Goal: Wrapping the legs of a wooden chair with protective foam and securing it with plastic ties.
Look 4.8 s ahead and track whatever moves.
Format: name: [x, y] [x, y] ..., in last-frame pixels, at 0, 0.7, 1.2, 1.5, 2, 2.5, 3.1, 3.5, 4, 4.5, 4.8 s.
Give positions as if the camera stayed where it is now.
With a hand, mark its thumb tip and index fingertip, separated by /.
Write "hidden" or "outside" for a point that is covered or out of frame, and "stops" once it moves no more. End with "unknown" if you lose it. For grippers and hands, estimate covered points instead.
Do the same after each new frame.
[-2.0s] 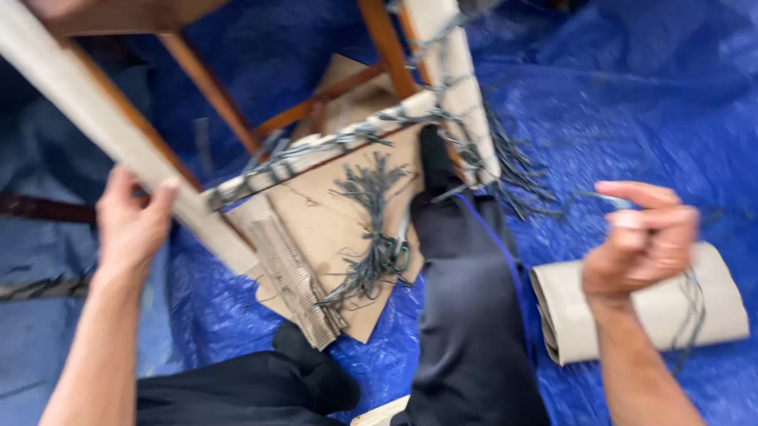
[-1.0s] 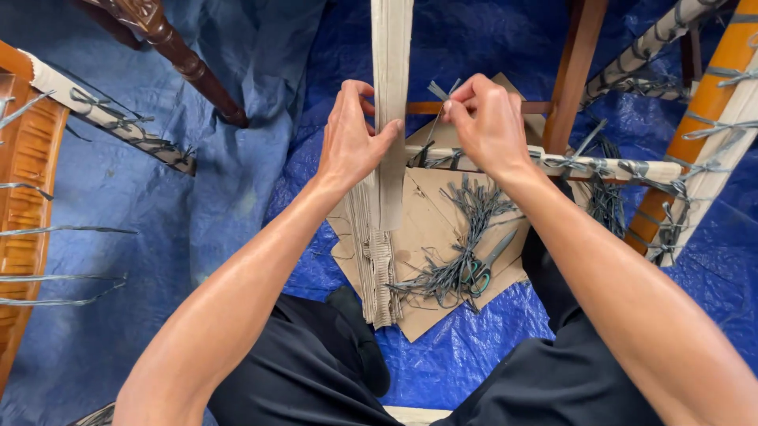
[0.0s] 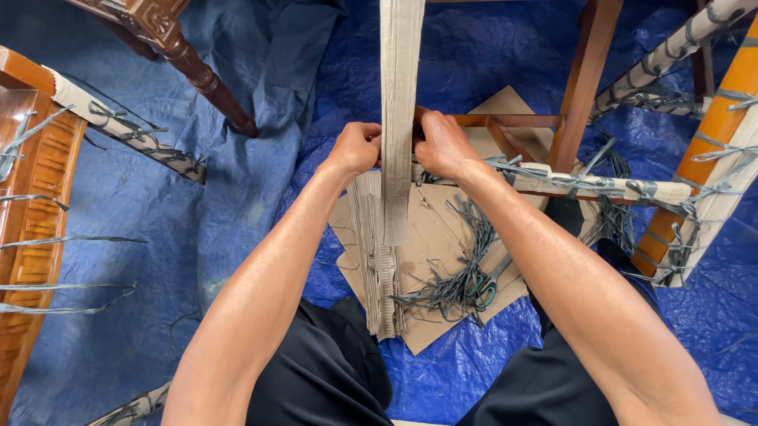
grey plastic tie: hidden hidden [378, 138] [414, 132] [417, 144] [420, 117] [415, 148] [408, 170] [405, 181] [375, 149] [371, 162]
left hand: [384, 134]/[392, 134] [380, 137]/[388, 141] [373, 131]/[369, 133] [370, 123]/[367, 125] [370, 121]/[367, 123] [370, 122]/[366, 124] [381, 167]/[372, 165] [378, 172]/[369, 168] [373, 158]/[362, 160] [377, 170]/[362, 169] [384, 164]/[366, 165]
right hand: [417, 138]/[403, 121] [414, 136]/[403, 115] [440, 126]/[448, 123] [424, 146]/[428, 141] [392, 170]/[403, 174] [401, 149]/[417, 153] [404, 142]/[423, 137] [408, 165]/[420, 164] [420, 177]/[409, 172] [376, 160]/[378, 147] [379, 174]/[374, 161]

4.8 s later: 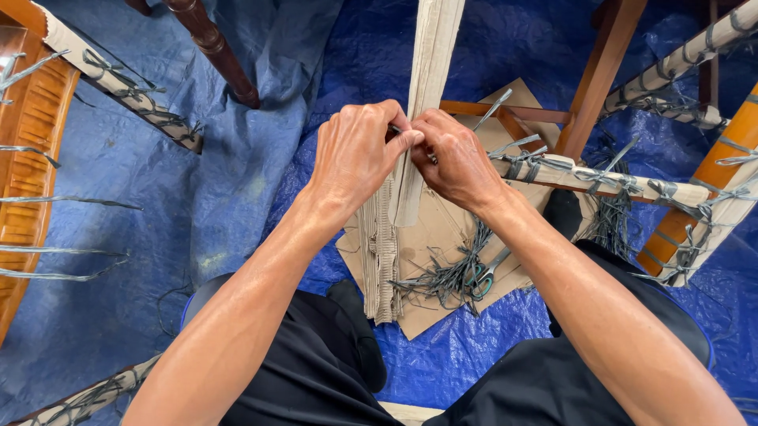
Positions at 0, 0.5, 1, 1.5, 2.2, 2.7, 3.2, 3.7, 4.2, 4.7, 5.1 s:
grey plastic tie: [405, 131] [412, 137] [421, 134] [419, 127] [417, 120] [413, 124] [415, 123] [413, 124] [407, 125] [410, 130] [414, 126]
left hand: [420, 134]/[400, 134] [398, 131]/[407, 125] [415, 114]/[418, 137] [375, 106]/[384, 114] [420, 117]/[415, 115] [403, 124]/[400, 118] [407, 129]/[397, 131] [413, 109]/[400, 113] [402, 124]/[406, 111] [408, 130]/[406, 120] [411, 127]/[405, 121]
right hand: [411, 145]/[406, 131] [423, 142]/[412, 132] [434, 145]/[426, 130] [456, 136]/[462, 139] [419, 111]/[423, 107] [422, 123]/[426, 121] [417, 114]/[418, 117] [412, 128]/[409, 118] [414, 121]/[414, 121] [413, 125]/[415, 128] [420, 130]/[420, 119]

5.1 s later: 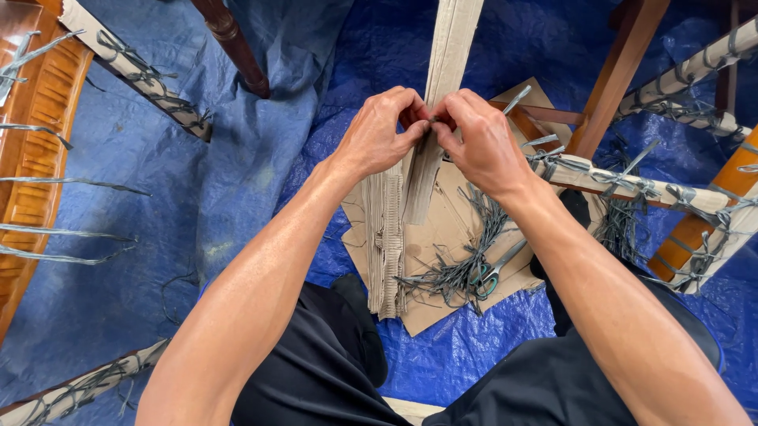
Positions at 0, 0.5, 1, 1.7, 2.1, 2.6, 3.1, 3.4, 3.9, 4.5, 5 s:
grey plastic tie: [429, 123] [437, 120] [438, 121] [426, 122] [442, 131] stops
bundle of grey plastic ties: [476, 256] [476, 256] [476, 256] [476, 256] [476, 256] [485, 254] [450, 255] [451, 253] [419, 309] [433, 298] [474, 309]
left hand: [426, 124]/[419, 118] [431, 107]/[437, 100] [434, 114]/[428, 110] [413, 101]/[410, 102] [414, 79]/[401, 83] [415, 79]/[402, 84] [407, 87]/[400, 88] [410, 114]/[406, 110] [528, 395]/[515, 372] [517, 340]/[509, 346] [441, 342]/[440, 332]
right hand: [436, 127]/[436, 116] [449, 119]/[452, 113] [445, 122]/[450, 114] [442, 148]/[458, 122] [436, 249]/[452, 247] [472, 258]/[479, 251] [455, 248]/[463, 246] [458, 241]/[468, 227] [442, 318]/[435, 306] [443, 287]/[431, 291] [470, 306]/[465, 296]

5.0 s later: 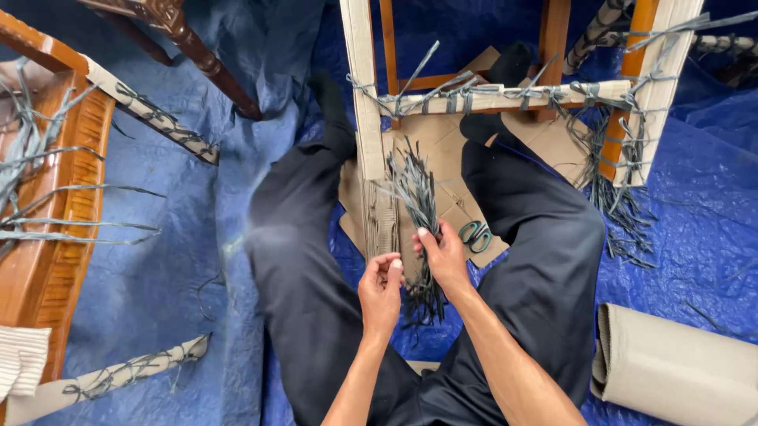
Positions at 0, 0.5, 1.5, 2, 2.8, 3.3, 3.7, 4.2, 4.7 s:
bundle of grey plastic ties: [426, 234] [432, 220] [449, 238] [432, 249] stops
grey plastic tie: hidden hidden [317, 179] [348, 176] [362, 113] [376, 107] [360, 119] [351, 114] [376, 135]
left hand: [397, 263]/[399, 258] [389, 178]/[400, 182] [250, 152]/[263, 153] [347, 162]/[355, 169] [362, 107]/[375, 120] [308, 110]/[321, 107] [358, 130]/[352, 120] [331, 99]/[336, 104] [364, 101]/[367, 109]
right hand: [421, 231]/[420, 227] [430, 221]/[425, 223] [447, 239]/[453, 231] [394, 211]/[404, 179] [389, 119]/[388, 117] [406, 118]/[408, 123] [364, 108]/[372, 106] [403, 130]/[398, 134] [390, 132]/[383, 131]

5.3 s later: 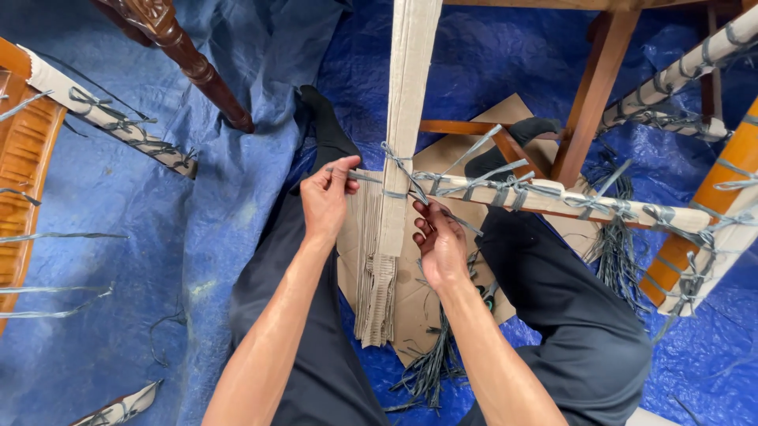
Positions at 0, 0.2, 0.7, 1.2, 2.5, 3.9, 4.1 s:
grey plastic tie: [396, 194] [395, 199] [394, 203] [389, 212] [393, 201] stops
left hand: [343, 160]/[357, 160] [340, 158]/[352, 157] [352, 222]/[355, 216] [388, 212]/[379, 209] [368, 187]/[372, 193] [357, 189]/[361, 192] [354, 187]/[358, 189]
right hand: [435, 206]/[427, 201] [440, 212]/[430, 205] [407, 224]/[406, 215] [386, 220]/[382, 209] [402, 217]/[410, 215] [459, 241]/[460, 231] [399, 227]/[416, 223]

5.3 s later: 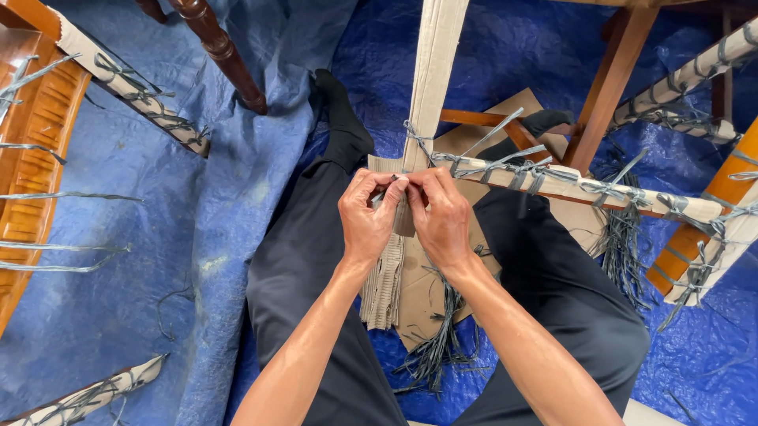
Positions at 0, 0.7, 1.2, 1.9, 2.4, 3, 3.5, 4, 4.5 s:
left hand: [404, 180]/[399, 177] [398, 196]/[391, 191] [399, 186]/[401, 168] [399, 182]/[395, 177] [402, 181]/[397, 177] [400, 178]/[392, 173] [405, 183]/[405, 179] [404, 182]/[399, 184] [379, 199]/[376, 193]
right hand: [407, 185]/[409, 177] [402, 180]/[402, 172] [408, 181]/[406, 174] [411, 170]/[414, 171] [409, 174]/[417, 168] [408, 186]/[412, 177] [413, 182]/[417, 179] [401, 175]/[410, 171] [440, 220]/[447, 217]

